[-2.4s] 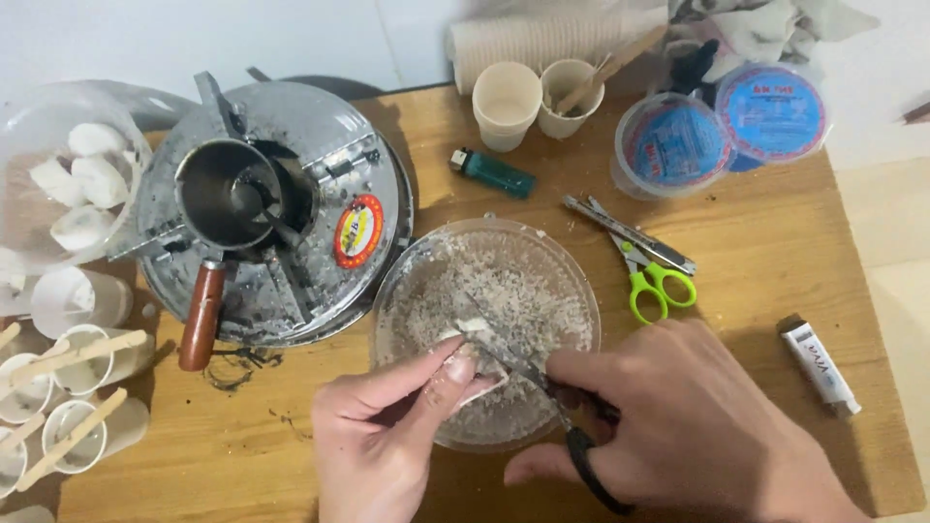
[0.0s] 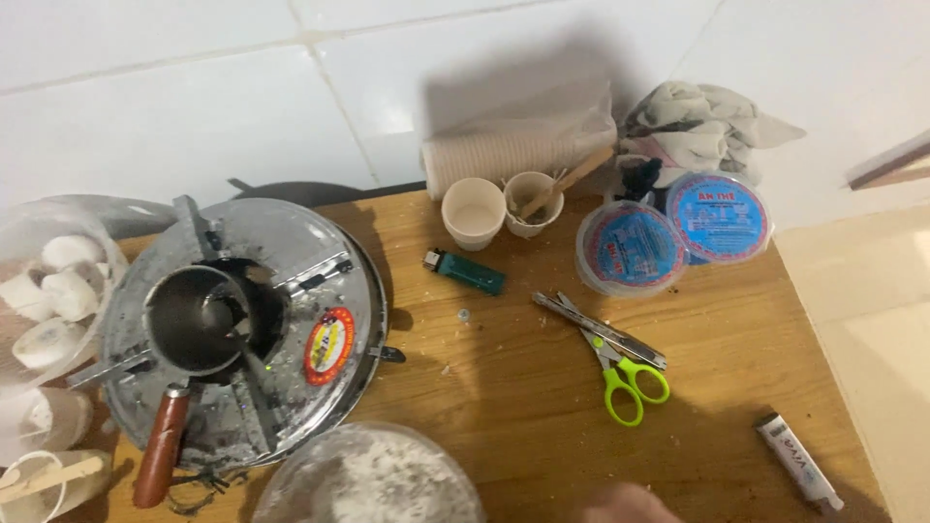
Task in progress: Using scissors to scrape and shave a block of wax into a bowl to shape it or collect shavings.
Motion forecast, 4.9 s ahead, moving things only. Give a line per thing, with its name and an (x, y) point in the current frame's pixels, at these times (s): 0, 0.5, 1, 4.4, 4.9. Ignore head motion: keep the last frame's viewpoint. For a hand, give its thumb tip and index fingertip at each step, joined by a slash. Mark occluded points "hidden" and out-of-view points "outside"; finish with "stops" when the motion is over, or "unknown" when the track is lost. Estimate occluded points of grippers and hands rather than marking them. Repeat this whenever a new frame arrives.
black-handled scissors: hidden hidden (540, 487) (437, 511) (437, 511)

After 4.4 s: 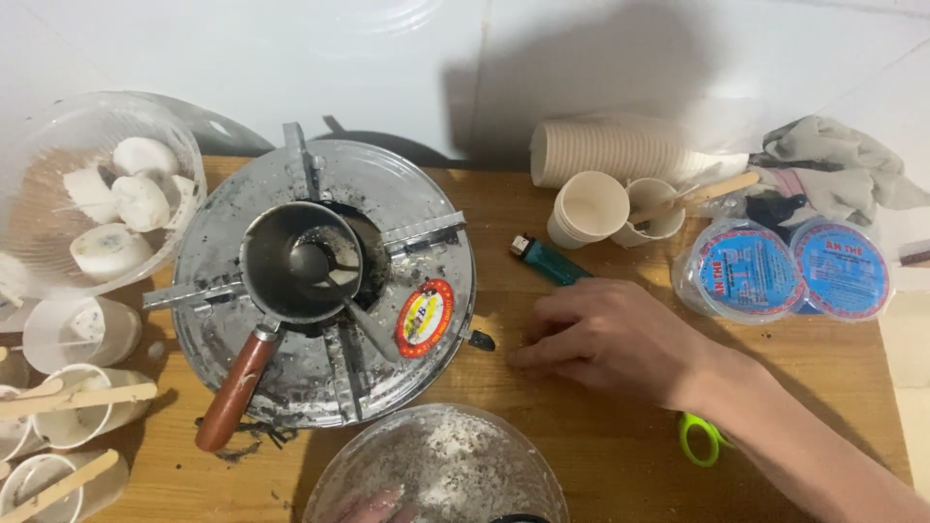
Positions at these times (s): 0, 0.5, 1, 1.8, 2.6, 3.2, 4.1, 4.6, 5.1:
black-handled scissors: (516, 519) (516, 519) (516, 519) (683, 511) (698, 496) (905, 475) (603, 487) (604, 502) hidden
clear plastic bowl of wax shavings: (436, 487) (436, 487) (461, 476) (578, 466) (569, 457) stops
right hand: (529, 362)/(513, 363) (539, 377)/(527, 370) (509, 475)/(545, 466) outside outside/(732, 504) outside/(890, 506) (670, 502)/(625, 481) (664, 505)/(620, 508) unknown

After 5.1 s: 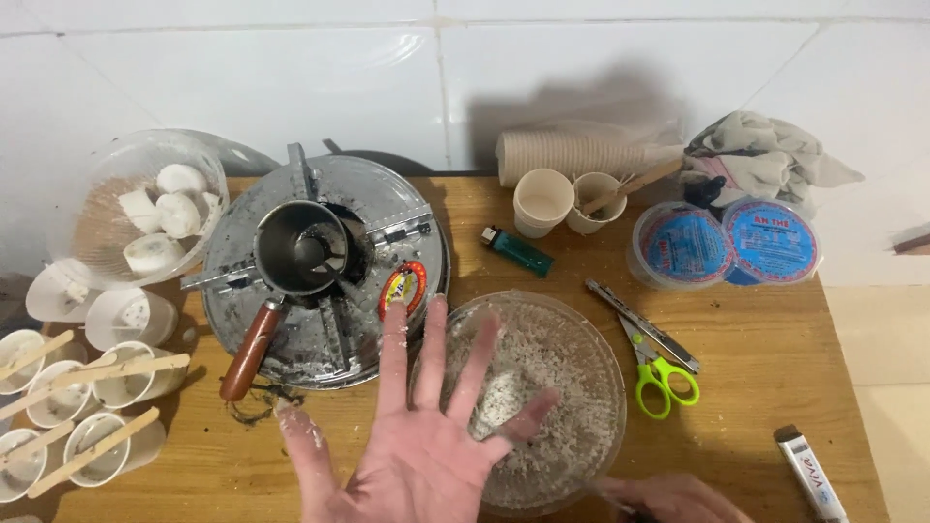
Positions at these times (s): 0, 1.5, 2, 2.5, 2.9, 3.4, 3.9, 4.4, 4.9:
black-handled scissors: hidden (615, 470) (674, 417) (649, 425) (605, 479) (626, 458) (647, 449) (643, 450) (642, 479)
left hand: (285, 411)/(402, 296) (372, 403)/(510, 335) (401, 419)/(562, 363) (383, 427)/(538, 362) (520, 362)/(465, 330) (519, 419)/(479, 361) (533, 416)/(451, 346) (590, 475)/(580, 408) (585, 476)/(601, 433)

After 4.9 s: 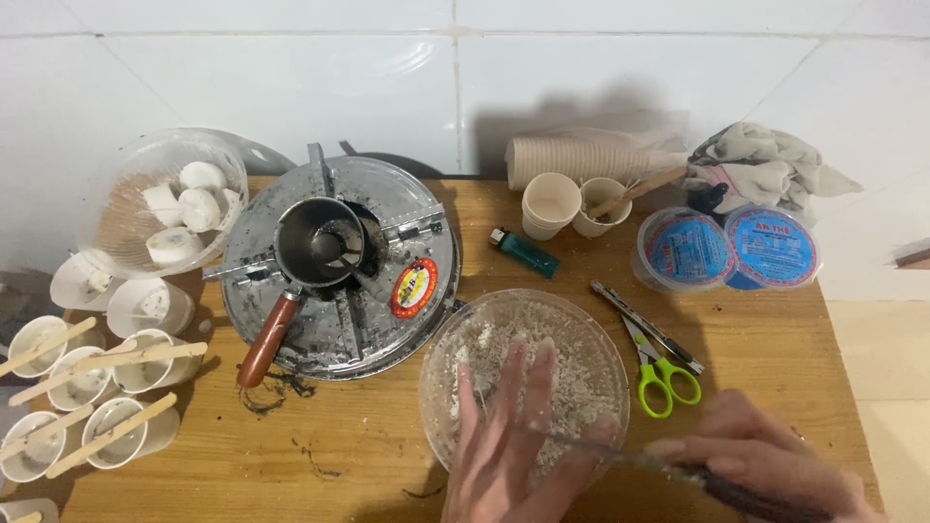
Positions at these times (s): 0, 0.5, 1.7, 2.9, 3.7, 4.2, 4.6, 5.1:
black-handled scissors: (651, 463) (704, 413) (702, 429) (656, 427) (654, 418) (690, 436) (621, 467) (636, 476)
left hand: (596, 460)/(612, 418) (622, 500)/(631, 456) (618, 475)/(635, 437) (614, 499)/(648, 458) (615, 491)/(642, 458) (550, 416)/(491, 392) (533, 462)/(516, 409) (535, 422)/(466, 372)
right hand: (729, 510)/(703, 451) (786, 451)/(757, 420) (763, 429)/(688, 417) (731, 446)/(686, 419) (719, 443)/(675, 414) (791, 507)/(738, 439) (659, 498)/(627, 447) (672, 511)/(639, 454)

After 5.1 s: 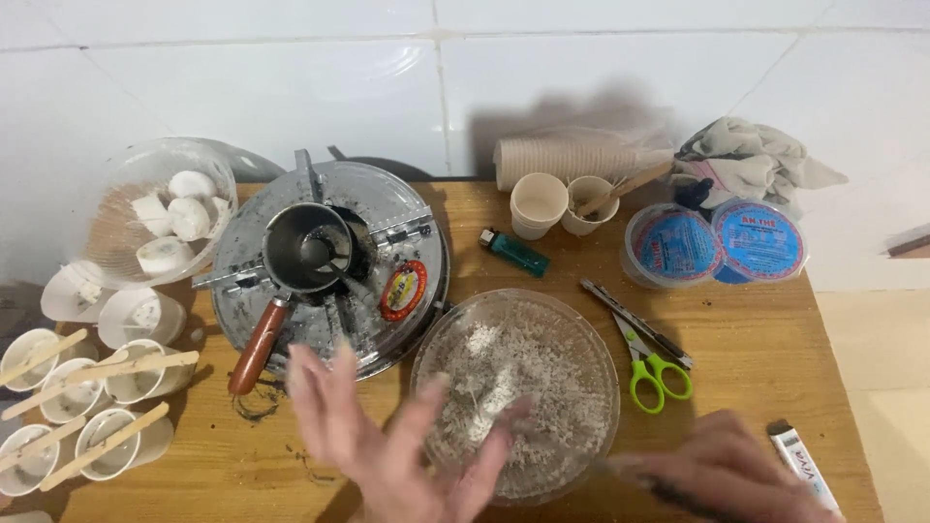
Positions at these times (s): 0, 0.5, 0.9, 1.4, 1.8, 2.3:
black-handled scissors: (625, 472) (644, 442) (629, 426) (642, 421) (698, 425) (626, 470)
left hand: (520, 421)/(448, 373) (507, 409)/(414, 362) (524, 393)/(457, 385) (525, 391)/(519, 412) (392, 376)/(482, 478) (538, 311)/(609, 434)
right hand: (661, 505)/(627, 449) (680, 487)/(645, 438) (667, 470)/(637, 420) (689, 456)/(652, 416) (791, 452)/(721, 431) (680, 479)/(637, 456)

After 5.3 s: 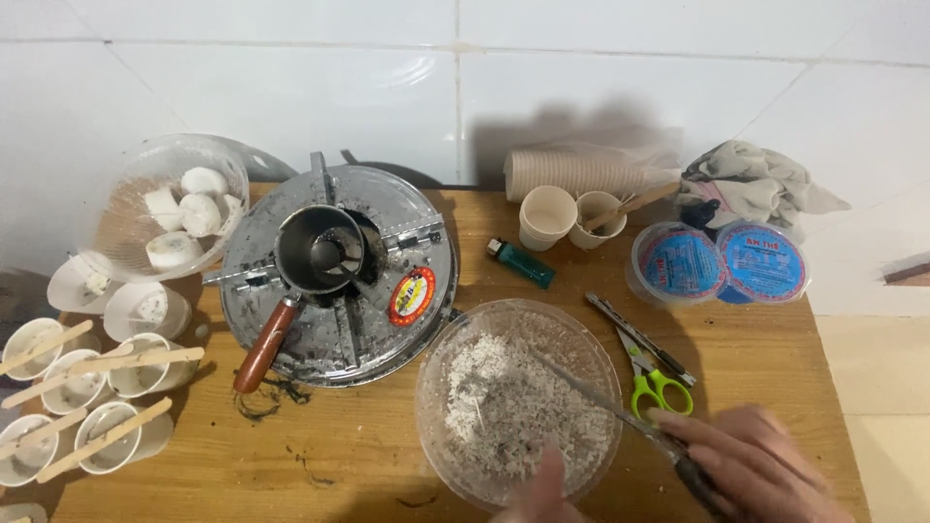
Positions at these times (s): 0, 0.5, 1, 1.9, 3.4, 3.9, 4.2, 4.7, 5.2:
black-handled scissors: (654, 436) (602, 461) (598, 478) (672, 479) (613, 508) (656, 479) (626, 496) (636, 497) (678, 471)
right hand: (699, 497)/(674, 438) (648, 484)/(634, 454) outside/(653, 465) outside/(728, 492) outside/(663, 493) (710, 488)/(672, 460) outside/(665, 492) outside/(653, 520) (702, 506)/(695, 475)

